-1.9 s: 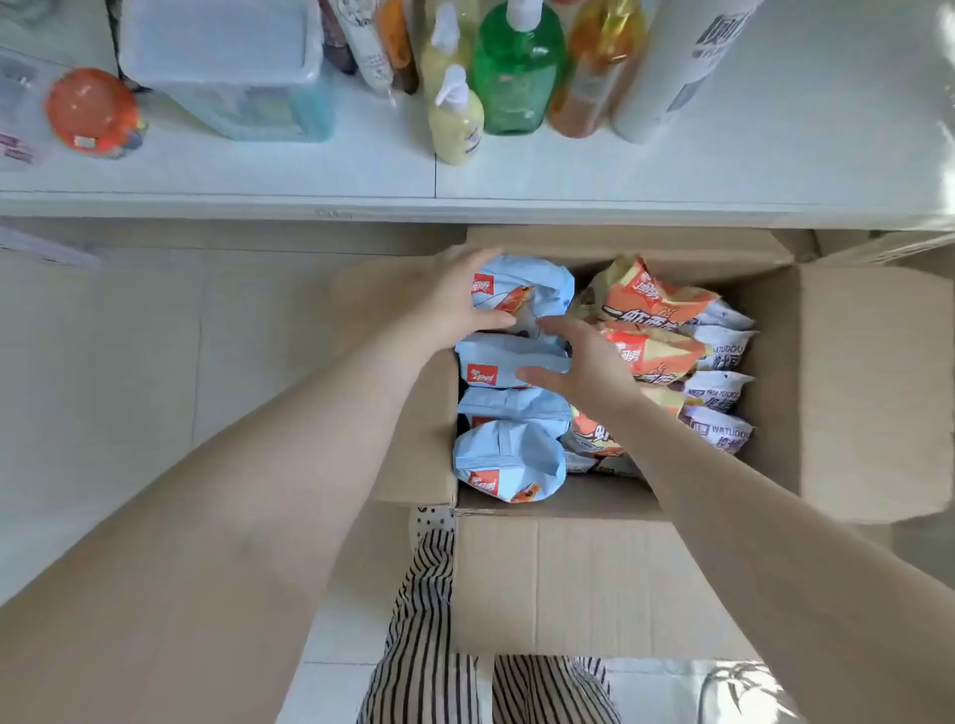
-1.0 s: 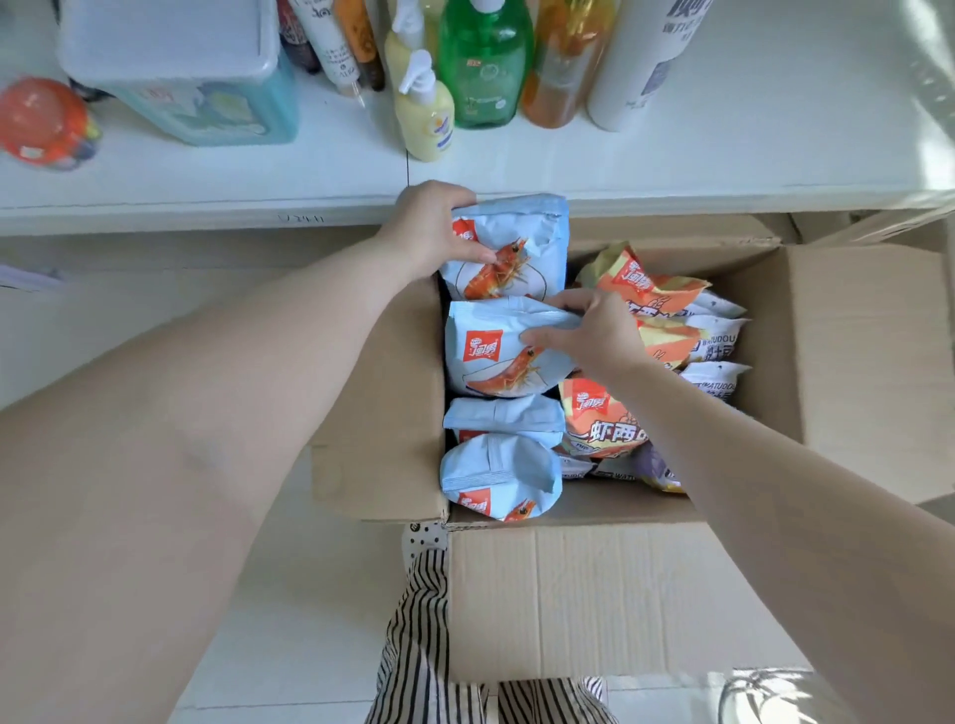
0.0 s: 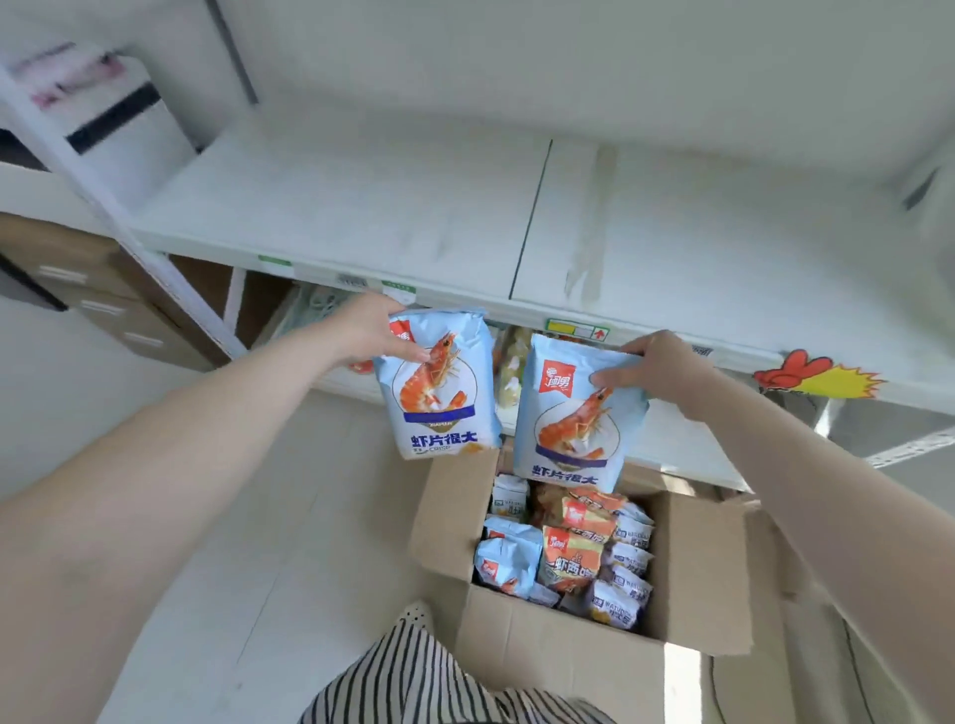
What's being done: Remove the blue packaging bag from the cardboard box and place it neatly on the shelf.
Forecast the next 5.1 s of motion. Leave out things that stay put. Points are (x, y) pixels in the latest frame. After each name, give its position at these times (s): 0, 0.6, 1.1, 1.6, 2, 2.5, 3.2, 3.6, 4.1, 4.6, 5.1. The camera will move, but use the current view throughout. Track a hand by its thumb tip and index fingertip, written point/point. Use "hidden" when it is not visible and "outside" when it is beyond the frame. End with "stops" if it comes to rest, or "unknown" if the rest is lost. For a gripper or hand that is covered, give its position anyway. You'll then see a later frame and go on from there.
light blue shrimp chip bag: (439, 382) (217, 266) (134, 199) (140, 125) (154, 101) (185, 106) (217, 100) (198, 54) (181, 32) (205, 54) (203, 49)
light blue shrimp chip bag: (579, 413) (327, 256) (237, 197) (236, 119) (208, 87) (207, 81) (198, 83) (161, 86) (147, 78) (143, 80) (148, 88)
left hand: (432, 367)/(410, 352) (217, 250)/(212, 238) (135, 184)/(143, 175) (137, 111)/(144, 102) (157, 92)/(165, 87) (195, 90)/(189, 58) (223, 99)/(224, 95) (171, 24)/(228, 69) (169, 54)/(213, 56) (192, 64)/(214, 55) (159, 76)/(222, 90)
right hand: (587, 385)/(607, 373) (384, 235)/(407, 224) (304, 184)/(331, 180) (286, 105)/(305, 99) (276, 88)/(292, 85) (279, 104)/(309, 98) (261, 146)/(311, 153) (222, 157)/(261, 145) (219, 151)/(266, 135) (205, 150)/(262, 140) (231, 191)/(269, 140)

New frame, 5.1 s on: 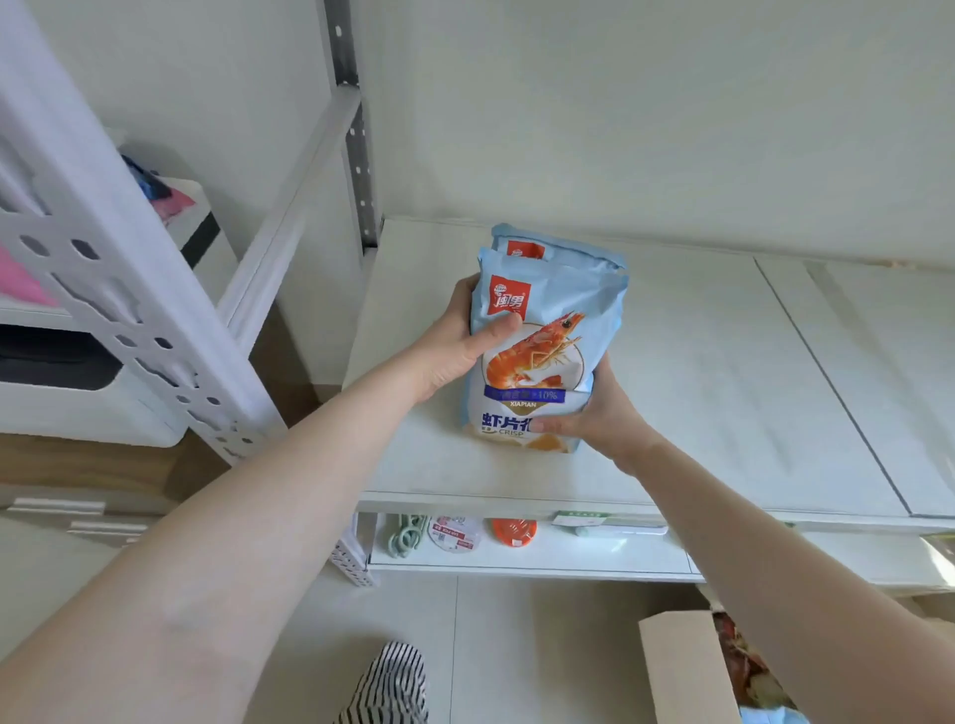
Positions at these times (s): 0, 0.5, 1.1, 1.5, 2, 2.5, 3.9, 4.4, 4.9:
light blue shrimp chip bag: (552, 249) (495, 179) (463, 121) (459, 111) (458, 107) (455, 105) hidden hidden hidden
light blue shrimp chip bag: (540, 349) (492, 275) (463, 205) (460, 195) (458, 189) (456, 188) (523, 385) hidden hidden
left hand: (530, 315)/(497, 279) (480, 223)/(473, 213) (450, 155)/(451, 160) (448, 143)/(447, 150) (444, 141)/(443, 150) (429, 144)/(412, 141) outside outside outside
right hand: (531, 430)/(559, 340) (489, 331)/(513, 266) (458, 250)/(477, 201) (452, 237)/(480, 188) (458, 233)/(478, 188) (464, 237)/(505, 188) outside outside outside

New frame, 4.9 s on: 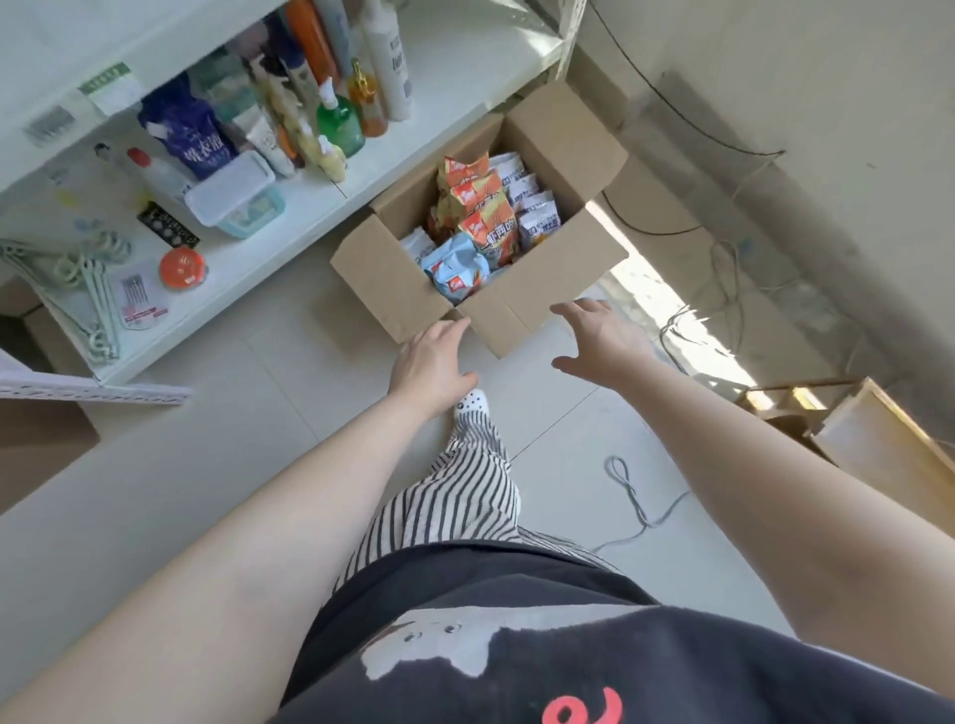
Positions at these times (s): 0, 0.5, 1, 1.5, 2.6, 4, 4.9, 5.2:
light blue shrimp chip bag: (449, 255) (449, 255) (449, 255) (453, 249) (446, 251) (100, 126) outside outside
light blue shrimp chip bag: (461, 275) (461, 275) (461, 275) (460, 275) (468, 278) (285, 129) outside outside
left hand: (475, 366)/(463, 310) (493, 243)/(470, 203) (458, 231)/(432, 220) (446, 233)/(432, 229) (444, 231)/(443, 231) (20, 12)/(13, 58) outside outside
right hand: (554, 358)/(556, 301) (581, 226)/(575, 177) (516, 224)/(511, 201) (466, 263)/(473, 245) (475, 264)/(484, 266) (280, 87)/(322, 99) outside outside

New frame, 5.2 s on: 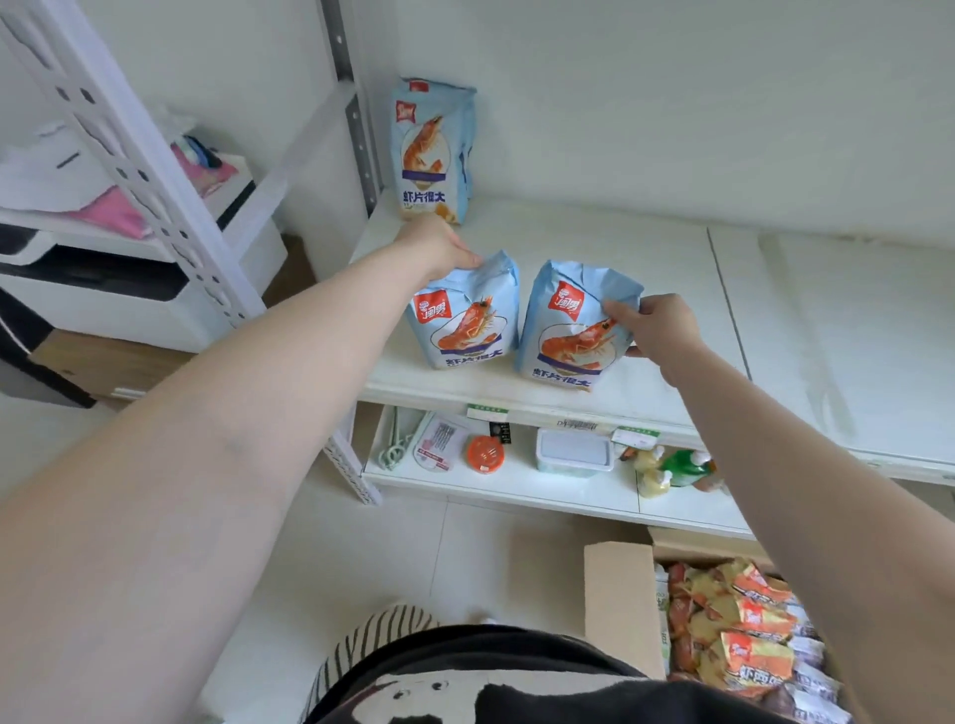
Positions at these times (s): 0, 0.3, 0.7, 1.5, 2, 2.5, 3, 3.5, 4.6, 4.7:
light blue shrimp chip bag: (466, 312) (471, 291) (467, 283) (467, 266) (479, 230) (479, 219) (479, 209) (475, 217) (431, 184) (415, 192)
light blue shrimp chip bag: (577, 325) (571, 309) (569, 307) (577, 308) (508, 309) (501, 301) (485, 291) (484, 299) (441, 258) (428, 267)
left hand: (488, 261)/(466, 255) (500, 243)/(458, 235) (473, 286)/(465, 240) (468, 254)/(464, 247) (479, 215)/(481, 225) (461, 200)/(475, 203) (476, 237)/(466, 222) (466, 317)/(473, 275) (421, 236)/(428, 223) (405, 242)/(419, 235)
right hand: (604, 304)/(611, 323) (598, 280)/(597, 302) (564, 309)/(598, 297) (563, 329)/(586, 311) (496, 334)/(525, 298) (485, 317)/(514, 289) (469, 303)/(516, 271) (479, 346)/(506, 284) (435, 316)/(456, 263) (439, 318)/(452, 260)

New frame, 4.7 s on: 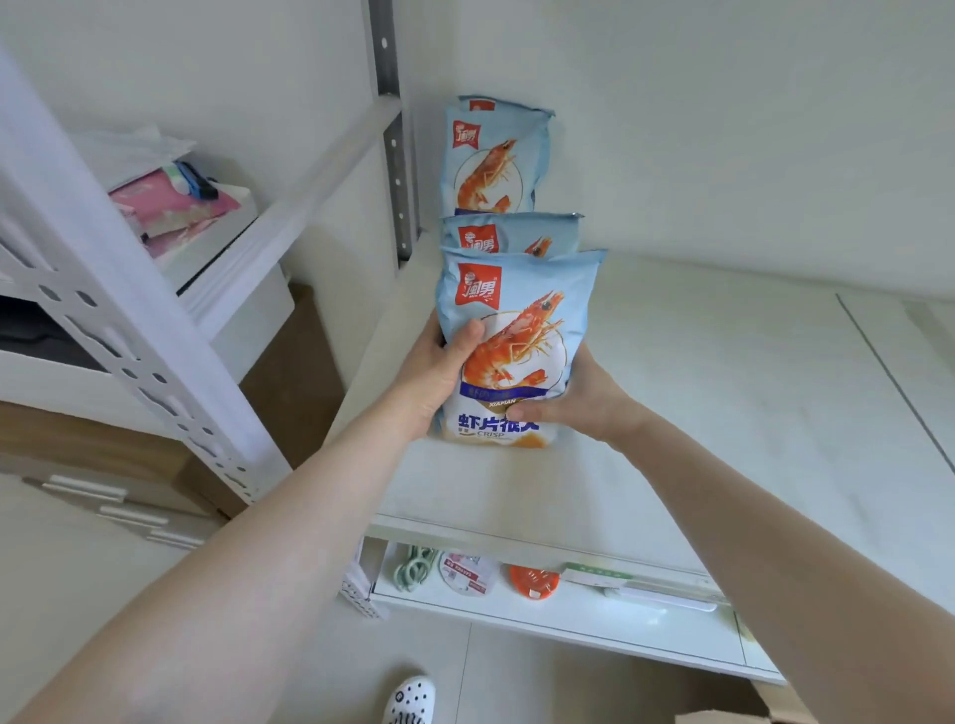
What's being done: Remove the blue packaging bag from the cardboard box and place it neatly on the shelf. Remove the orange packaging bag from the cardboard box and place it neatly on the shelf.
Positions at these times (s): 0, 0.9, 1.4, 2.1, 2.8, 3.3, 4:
light blue shrimp chip bag: (510, 236) (478, 162) (476, 164) (475, 162) (473, 160) (483, 159) (483, 159)
light blue shrimp chip bag: (510, 346) (480, 257) (481, 257) (479, 255) (479, 254) (473, 263) (473, 263)
left hand: (497, 315)/(493, 299) (439, 219)/(471, 230) (440, 247)/(453, 240) (438, 245)/(458, 247) (435, 251)/(432, 239) (421, 285)/(404, 271) outside
right hand: (518, 421)/(532, 333) (474, 315)/(497, 251) (472, 293)/(505, 251) (483, 268)/(499, 250) (484, 279)/(520, 246) (501, 300)/(548, 267) outside

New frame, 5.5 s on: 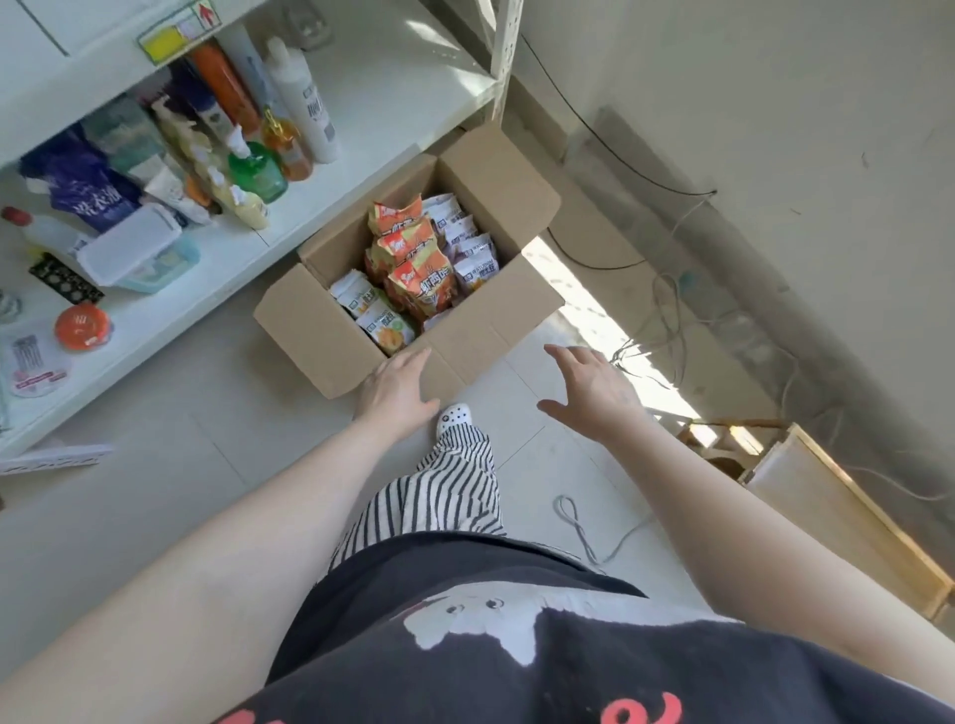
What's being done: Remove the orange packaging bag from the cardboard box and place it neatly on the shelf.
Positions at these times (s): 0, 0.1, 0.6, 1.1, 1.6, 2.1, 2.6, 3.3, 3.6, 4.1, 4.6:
orange shrimp snack bag: (404, 243) (404, 243) (404, 243) (404, 243) (409, 242) (393, 241) (330, 210) (386, 316) (342, 408) (110, 647) outside
orange shrimp snack bag: (422, 279) (422, 279) (422, 279) (422, 279) (423, 278) (421, 276) (415, 215) (516, 222) (461, 308) (245, 531) (77, 437)
left hand: (440, 394)/(424, 337) (444, 370)/(429, 316) (441, 255)/(411, 213) (409, 244)/(369, 239) (405, 245)/(387, 239) (384, 234)/(377, 235) (311, 196)/(307, 201) (336, 290)/(334, 299) (278, 387)/(282, 397) outside/(11, 660) outside
right hand: (538, 399)/(551, 339) (545, 364)/(557, 306) (520, 241)/(512, 193) (456, 245)/(454, 219) (433, 276)/(432, 249) (431, 272)/(426, 257) (424, 204)/(420, 194) (502, 175)/(506, 166) (433, 266)/(443, 255) (182, 510)/(218, 464) outside/(63, 355)

